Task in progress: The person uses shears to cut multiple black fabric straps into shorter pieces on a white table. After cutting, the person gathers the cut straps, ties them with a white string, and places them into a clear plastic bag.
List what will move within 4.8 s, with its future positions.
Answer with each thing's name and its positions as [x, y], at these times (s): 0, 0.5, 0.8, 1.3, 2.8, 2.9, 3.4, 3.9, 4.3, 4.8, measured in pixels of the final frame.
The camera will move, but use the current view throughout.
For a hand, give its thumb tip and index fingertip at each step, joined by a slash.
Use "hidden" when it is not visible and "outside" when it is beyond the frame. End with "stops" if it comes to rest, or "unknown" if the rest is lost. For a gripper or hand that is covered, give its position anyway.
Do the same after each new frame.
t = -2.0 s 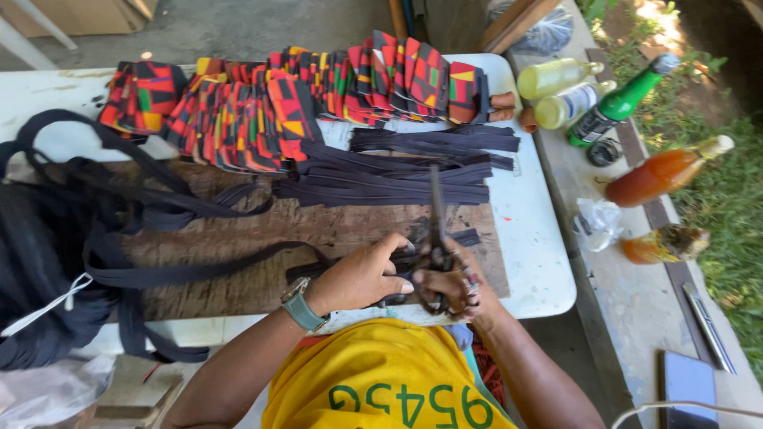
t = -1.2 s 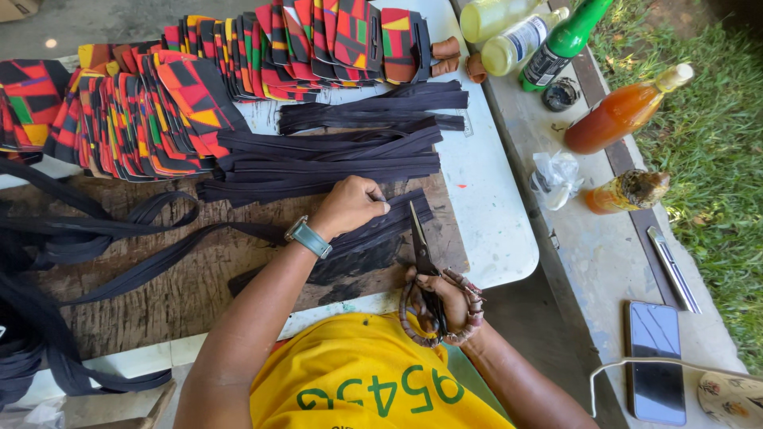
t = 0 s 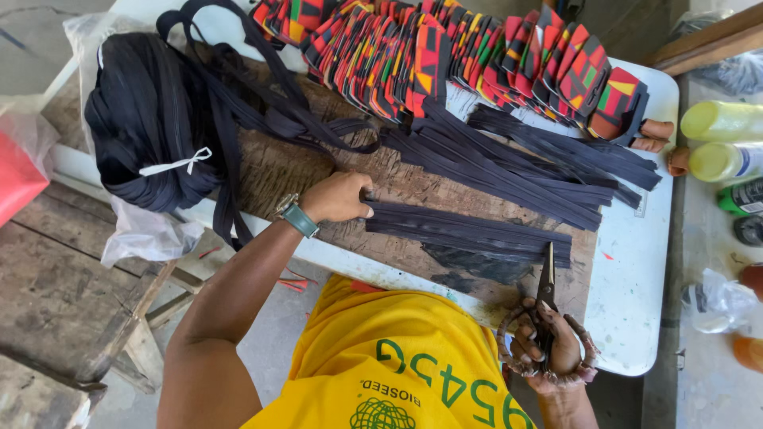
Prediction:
large shears with wrapped handles: [546, 292] [545, 294] [477, 262] [484, 215] [545, 285] [544, 284] [554, 290] [539, 292] [537, 292] [515, 280]
long black fabric strap: [352, 191] [349, 189] [390, 166] [418, 158] [414, 190] [413, 192] [401, 182] [368, 199] [346, 191] [374, 169]
short black strap piece: hidden hidden hidden [524, 210] [509, 196] stops
left hand: [368, 214]/[366, 192] [362, 213]/[358, 202] [420, 171]/[418, 169] [465, 171]/[459, 170] [532, 222]/[528, 217] [530, 224]/[526, 218] [497, 226]/[499, 214] [379, 210]/[376, 193] [358, 209]/[355, 190] [393, 181]/[392, 177]
right hand: [548, 307]/[528, 304] [546, 305]/[527, 303] [477, 276]/[461, 265] [471, 223]/[472, 204] [541, 296]/[520, 291] [543, 292]/[522, 289] [559, 299]/[538, 294] [545, 302]/[523, 298] [543, 302]/[522, 300] [523, 291]/[494, 284]

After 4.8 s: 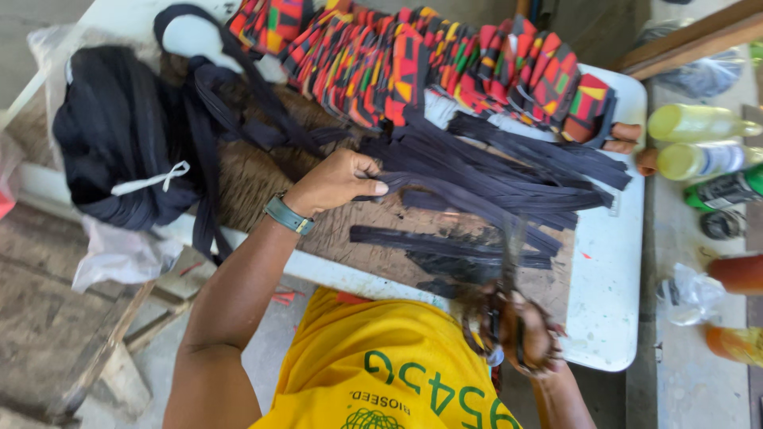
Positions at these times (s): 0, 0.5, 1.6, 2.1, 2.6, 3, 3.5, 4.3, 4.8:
large shears with wrapped handles: [507, 286] [484, 222] [541, 256] [536, 297] [537, 287] [535, 291] [532, 297] [507, 283] [460, 223]
long black fabric strap: [364, 181] [432, 162] [409, 214] [408, 192] [408, 194] [373, 182] [343, 203] [363, 181] [399, 162]
left hand: [383, 193]/[381, 189] [468, 175]/[462, 175] [498, 279]/[516, 238] [521, 230]/[517, 223] [517, 232]/[513, 225] [444, 222]/[447, 212] [356, 223]/[355, 207] [378, 195]/[376, 190] [442, 181]/[438, 178]
right hand: [515, 298]/[487, 291] [469, 229]/[470, 215] [505, 271]/[525, 247] [530, 310]/[518, 300] [541, 295]/[519, 292] [538, 304]/[519, 296] [535, 305]/[516, 301] [510, 296]/[492, 286] [443, 236]/[448, 216]

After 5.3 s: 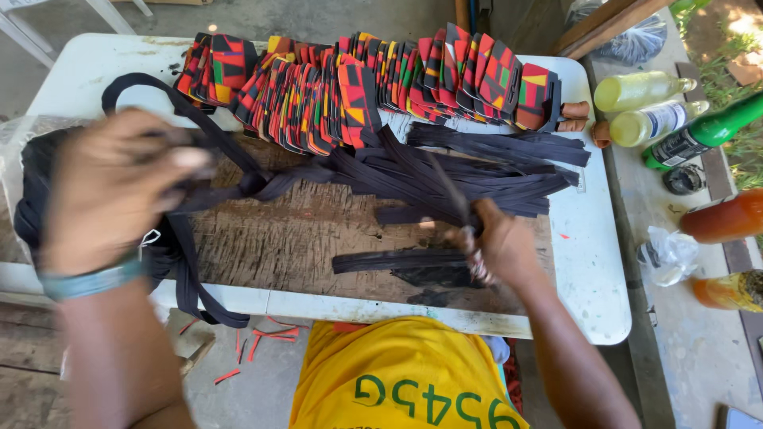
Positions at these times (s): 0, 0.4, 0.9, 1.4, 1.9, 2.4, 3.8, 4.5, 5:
large shears with wrapped handles: [465, 218] [503, 206] [593, 196] [500, 234] [547, 248] [552, 284] [501, 293] [489, 297] [389, 249]
long black fabric strap: [227, 193] [345, 226] [356, 223] [353, 240] [331, 246] [347, 251] [255, 253] [252, 242] [256, 225]
left hand: [194, 162]/[181, 148] [379, 289]/[394, 251] [310, 255]/[302, 223] [363, 257]/[355, 205] [493, 219]/[489, 206] [489, 236]/[482, 231] [332, 258]/[326, 242] [328, 241]/[323, 234] [360, 207]/[358, 204]
right hand: [455, 231]/[475, 221] [471, 230]/[489, 213] [529, 213]/[557, 203] [461, 257]/[485, 245] [504, 258]/[529, 249] [548, 288]/[533, 293] [505, 302]/[488, 308] [493, 301]/[469, 308] [376, 261]/[382, 241]

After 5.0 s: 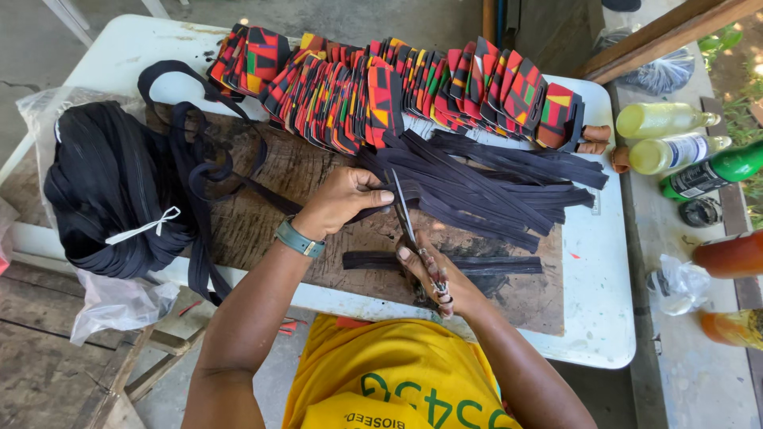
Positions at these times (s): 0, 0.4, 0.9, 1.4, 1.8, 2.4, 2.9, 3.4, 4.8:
large shears with wrapped handles: [412, 242] [444, 240] [535, 270] [544, 302] [515, 292] [517, 288] [510, 286] [518, 291] [469, 285]
long black fabric strap: [286, 205] [307, 223] [387, 237] [356, 242] [356, 248] [349, 248] [329, 254] [360, 252] [306, 189]
left hand: [388, 197]/[386, 195] [409, 250]/[409, 216] [501, 298]/[508, 261] [513, 231]/[508, 228] [500, 238]/[494, 236] [480, 244]/[477, 233] [451, 242]/[449, 236] [418, 243]/[417, 234] [355, 216]/[353, 213]
right hand: [400, 251]/[406, 234] [424, 256]/[426, 252] [505, 288]/[517, 274] [537, 315]/[527, 308] [512, 305]/[495, 305] [520, 297]/[503, 297] [511, 296]/[494, 297] [521, 299]/[504, 300] [483, 296]/[451, 301]

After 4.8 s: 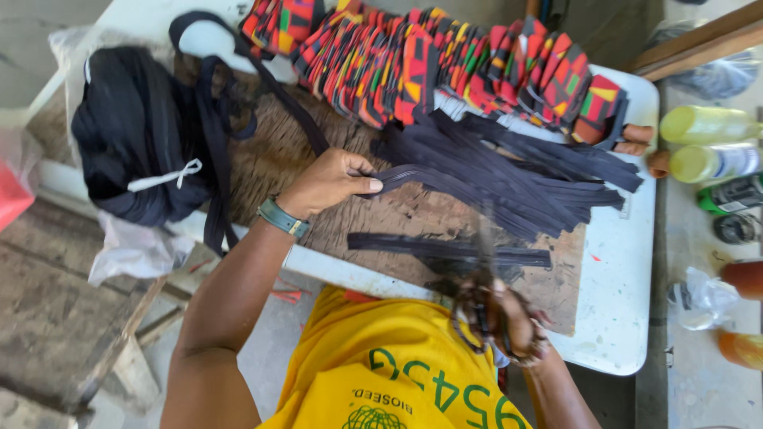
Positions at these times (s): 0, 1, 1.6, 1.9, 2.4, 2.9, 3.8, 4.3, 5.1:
large shears with wrapped handles: [486, 272] [499, 195] [589, 200] [592, 229] [605, 252] [555, 259] [567, 254] [560, 265] [504, 256]
long black fabric strap: [328, 155] [348, 131] [375, 182] [397, 191] [416, 194] [429, 180] [389, 167] [350, 169] [346, 146]
left hand: [376, 188]/[374, 185] [386, 198]/[387, 192] [444, 229]/[441, 218] [464, 234]/[467, 225] [510, 240]/[507, 233] [546, 211]/[538, 201] [456, 206]/[455, 193] [394, 209]/[390, 196] [407, 174]/[403, 174]
right hand: [500, 284]/[465, 285] [482, 208]/[511, 200] [574, 219]/[594, 203] [583, 240]/[602, 221] [571, 251]/[585, 247] [550, 268]/[529, 263] [568, 259]/[554, 258] [565, 272]/[546, 269] [512, 270]/[477, 262]

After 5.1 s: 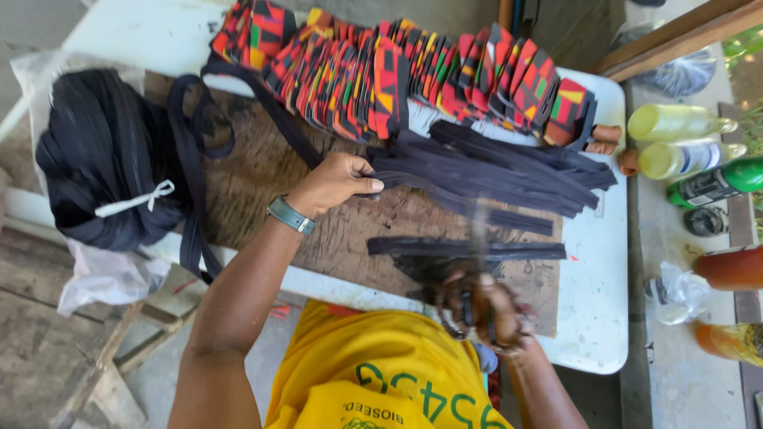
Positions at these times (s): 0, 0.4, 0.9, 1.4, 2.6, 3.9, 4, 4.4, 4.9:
large shears with wrapped handles: [478, 265] [409, 227] [406, 222] [406, 215] [423, 197] [538, 263] stops
long black fabric strap: [315, 162] [309, 157] [307, 153] [303, 150] [306, 175] [359, 176] [362, 176] [364, 189] [324, 182]
short black strap piece: hidden [466, 200] [468, 199] [463, 216] [463, 190] stops
left hand: [378, 187]/[375, 187] [389, 182]/[386, 179] [387, 185]/[385, 180] [384, 175]/[385, 176] [386, 219]/[385, 188] [515, 219]/[512, 211] [517, 220]/[513, 210] [439, 226]/[444, 211] [363, 226]/[361, 214]
right hand: [486, 279]/[453, 272] [400, 239]/[406, 219] [394, 235]/[399, 243] [395, 228]/[391, 215] [400, 212]/[405, 197] [543, 273]/[524, 271] [544, 272]/[526, 270] [548, 275]/[529, 274] [546, 274]/[523, 275]

